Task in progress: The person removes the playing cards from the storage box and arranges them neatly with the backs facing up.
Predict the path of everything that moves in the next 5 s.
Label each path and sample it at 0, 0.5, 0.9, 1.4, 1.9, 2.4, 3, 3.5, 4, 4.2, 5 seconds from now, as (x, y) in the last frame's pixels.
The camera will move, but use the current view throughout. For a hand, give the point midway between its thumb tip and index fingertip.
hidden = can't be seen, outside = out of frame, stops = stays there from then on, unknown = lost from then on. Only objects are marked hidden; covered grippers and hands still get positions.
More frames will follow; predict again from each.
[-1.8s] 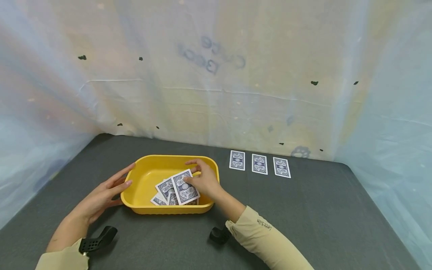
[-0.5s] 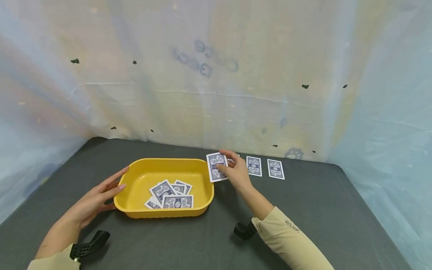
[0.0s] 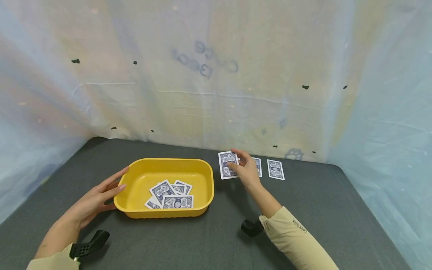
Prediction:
blue-backed playing card: (229, 165) (235, 164) (243, 165) (251, 164) (259, 165) (266, 166) (275, 165) (283, 167) (292, 171) (294, 171) (296, 172)
right hand: (226, 158) (233, 157) (240, 157) (249, 158) (257, 158) (265, 159) (275, 159) (284, 161) (294, 165) (296, 167) (299, 168)

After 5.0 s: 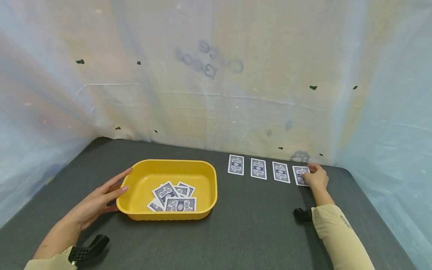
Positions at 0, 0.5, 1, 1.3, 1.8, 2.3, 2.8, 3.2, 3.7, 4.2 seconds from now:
right hand: (306, 171) (305, 172) (299, 165) (293, 164) (284, 162) (274, 166) (268, 170) (263, 172) (256, 174) (246, 176)

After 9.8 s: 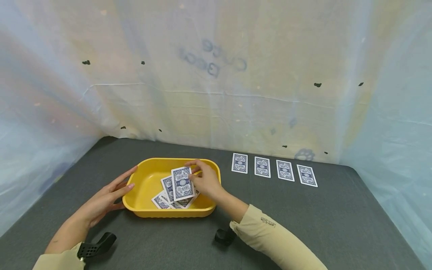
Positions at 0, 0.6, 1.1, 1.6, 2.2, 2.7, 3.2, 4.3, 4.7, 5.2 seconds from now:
blue-backed playing card: (183, 183) (192, 179) (200, 176) (210, 173) (224, 174) (234, 177) (237, 182) (238, 189) stops
right hand: (184, 172) (193, 168) (202, 166) (212, 164) (226, 164) (237, 169) (240, 175) (241, 184) (242, 185) (243, 178)

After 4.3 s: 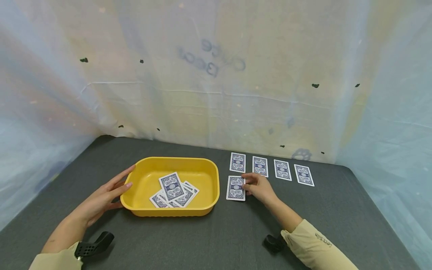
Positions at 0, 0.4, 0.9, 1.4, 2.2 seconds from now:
right hand: (239, 183) (240, 184) (241, 177) (225, 168) (201, 163)

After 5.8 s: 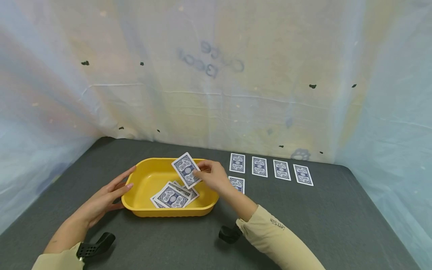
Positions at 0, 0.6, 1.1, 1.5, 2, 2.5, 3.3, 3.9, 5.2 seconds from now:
blue-backed playing card: (188, 170) (203, 169) (212, 169) (220, 169) (229, 173) (239, 178) (258, 185) (262, 190) (262, 194)
right hand: (190, 172) (205, 168) (216, 164) (223, 164) (231, 171) (242, 175) (260, 181) (263, 187) (262, 189)

